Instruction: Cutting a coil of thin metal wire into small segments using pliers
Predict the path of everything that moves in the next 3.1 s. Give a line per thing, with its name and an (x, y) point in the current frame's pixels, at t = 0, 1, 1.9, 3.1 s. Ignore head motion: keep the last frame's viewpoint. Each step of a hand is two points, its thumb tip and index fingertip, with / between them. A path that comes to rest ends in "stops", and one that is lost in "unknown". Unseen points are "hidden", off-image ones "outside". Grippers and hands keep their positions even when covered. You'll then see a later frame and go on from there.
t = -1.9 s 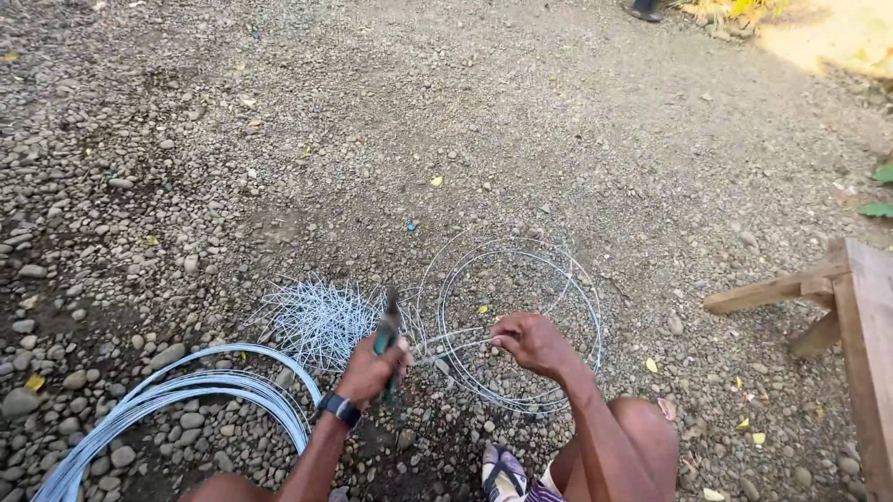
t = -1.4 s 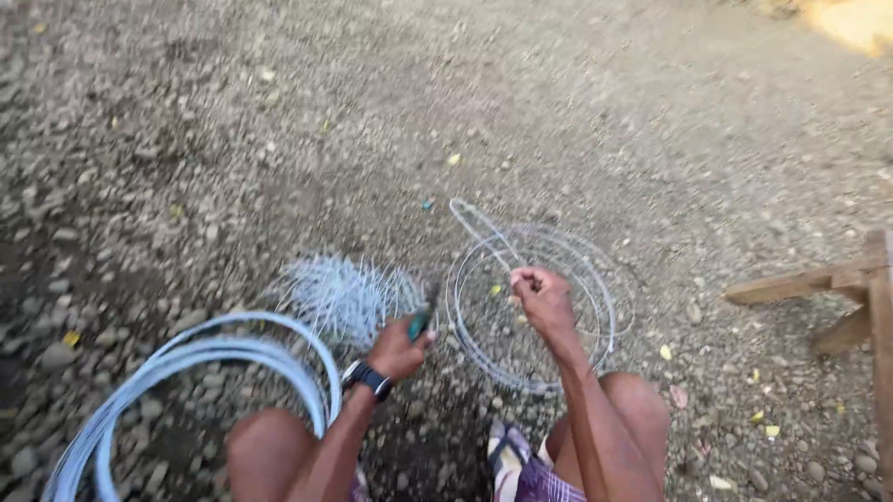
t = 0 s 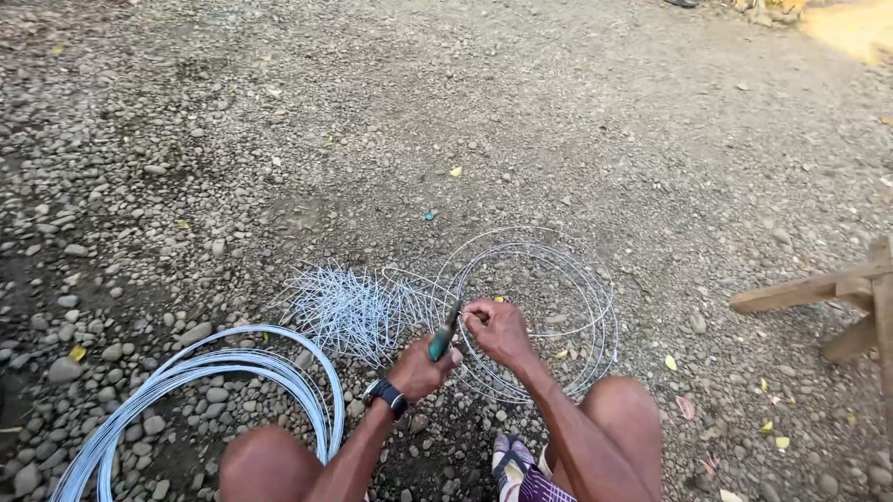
green-handled pliers: (445, 333) (392, 334) (385, 348) (388, 335)
left hand: (455, 353)/(445, 354) (405, 356)/(397, 362) (397, 338)/(404, 340) (401, 328)/(405, 332)
right hand: (469, 318)/(463, 315) (493, 311)/(488, 314) (488, 305)/(479, 294) (484, 302)/(476, 300)

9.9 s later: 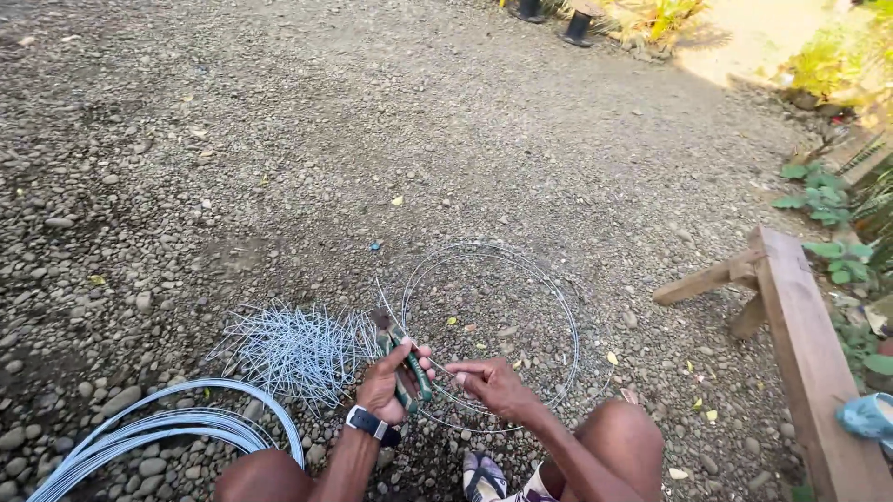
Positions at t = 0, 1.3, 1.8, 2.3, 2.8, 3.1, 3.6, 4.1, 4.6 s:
green-handled pliers: (399, 357) (368, 370) (390, 392) (313, 370) (370, 363) (374, 365) (372, 373) stops
loose coil of thin metal wire: (491, 335) (469, 319) (472, 320) (447, 313) (441, 304) (441, 307) (470, 323) (464, 316) (458, 317)
left hand: (408, 341)/(421, 348) (380, 368)/(385, 371) (412, 403)/(407, 410) (333, 359)/(328, 356) (377, 399)/(373, 396) (387, 394)/(376, 398) (386, 398)/(375, 400) (378, 399)/(367, 401) (373, 413)/(374, 402)
right hand: (457, 375)/(444, 373) (475, 390)/(480, 391) (495, 358)/(506, 361) (440, 347)/(437, 343) (410, 333)/(407, 326) (400, 340)/(396, 332) (392, 342)/(386, 339) (388, 343)/(384, 344) (389, 356)/(387, 354)

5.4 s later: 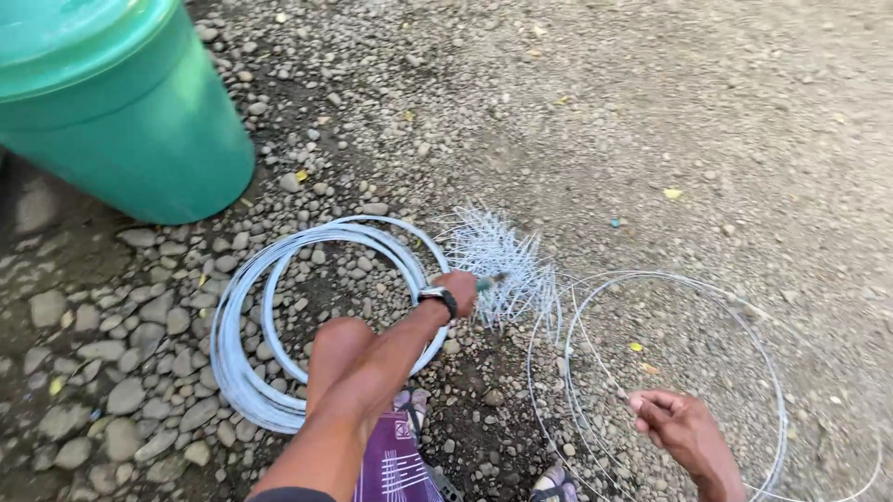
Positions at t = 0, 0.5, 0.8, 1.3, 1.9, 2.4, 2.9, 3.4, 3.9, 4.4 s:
green-handled pliers: (487, 282) (539, 311) (544, 323) (532, 326) (532, 322) (576, 382) (577, 377) (555, 364) (505, 291) (523, 290)
loose coil of thin metal wire: (677, 383) (695, 401) (687, 393) (691, 401) (701, 383) (696, 397) (693, 402) (691, 403) (691, 406) (690, 410)
left hand: (462, 299)/(461, 295) (557, 320)/(560, 321) (562, 320)/(573, 333) (550, 337)/(551, 338) (555, 326)/(553, 333) (566, 407)/(563, 401) (565, 397)/(570, 394) (562, 383)/(553, 389) (490, 302)/(483, 303) (537, 298)/(534, 305)
right hand: (638, 402)/(625, 403) (613, 381)/(602, 374) (580, 380)/(571, 372) (629, 406)/(636, 405) (662, 392)/(673, 391) (636, 375)/(633, 375) (613, 376)/(607, 371) (605, 379)/(594, 381) (605, 388)/(600, 400) (650, 372)/(651, 347)

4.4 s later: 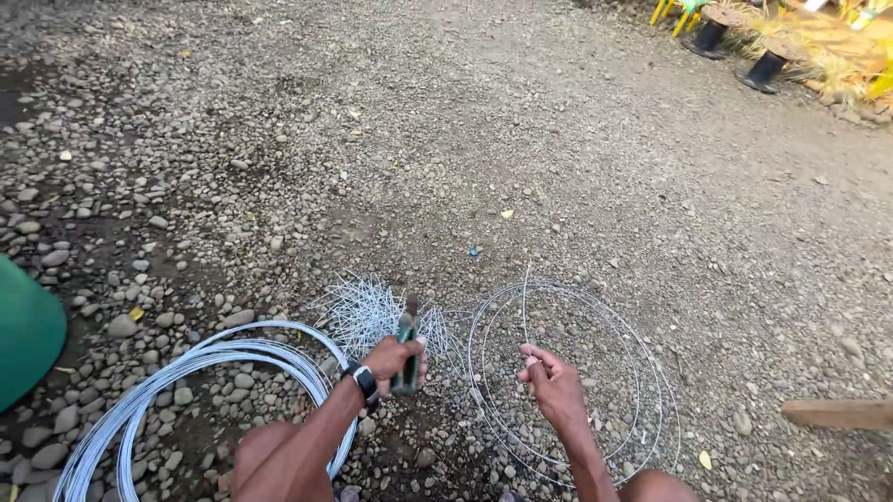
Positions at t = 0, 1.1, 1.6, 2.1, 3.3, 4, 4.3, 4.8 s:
green-handled pliers: (407, 340) (421, 358) (443, 397) (403, 367) (465, 400) (426, 375) (411, 366) (412, 353)
loose coil of thin metal wire: (569, 381) (531, 367) (554, 354) (545, 364) (561, 364) (558, 369) (567, 374) (570, 387)
left hand: (423, 342)/(422, 350) (438, 357)/(445, 368) (456, 422)/(446, 434) (425, 368)/(427, 383) (465, 423)/(456, 417) (441, 398)/(430, 391) (408, 387)/(397, 375) (423, 369)/(421, 372)
right hand: (531, 365)/(525, 343) (461, 391)/(462, 396) (514, 407)/(540, 372) (533, 382)/(532, 379) (492, 385)/(487, 385) (500, 405)/(497, 410) (499, 419)/(497, 427) (532, 396)/(528, 402)

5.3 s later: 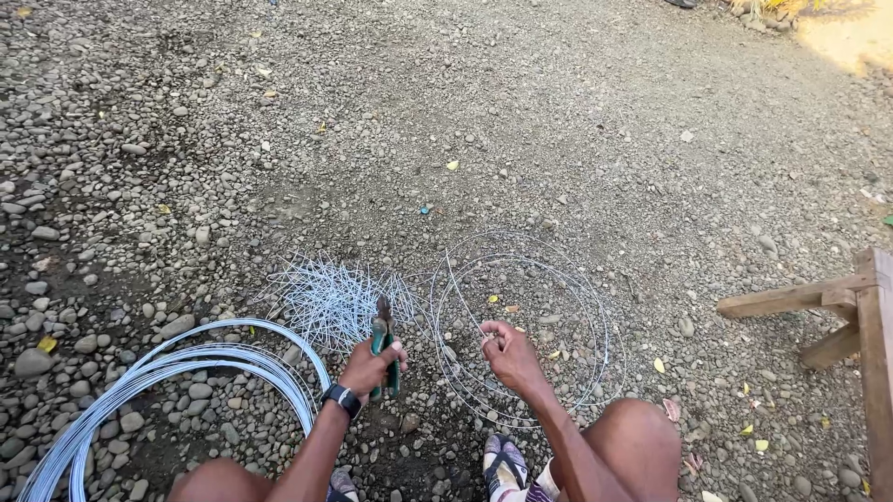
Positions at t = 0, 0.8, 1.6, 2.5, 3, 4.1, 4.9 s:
green-handled pliers: (382, 342) (386, 346) (362, 341) (378, 340) (429, 369) (381, 316) (413, 330)
loose coil of thin metal wire: (523, 335) (525, 336) (497, 329) (497, 329) (511, 318) stops
left hand: (397, 343)/(398, 345) (400, 345)/(407, 359) (387, 339)/(381, 334) (390, 330)/(394, 332) (439, 393)/(435, 391) (409, 336)/(397, 339) (420, 343)/(405, 341)
right hand: (486, 346)/(479, 330) (476, 345)/(466, 337) (454, 342)/(450, 338) (433, 382)/(450, 401) (463, 375)/(503, 313) (485, 363)/(485, 363) (483, 360)/(488, 361)

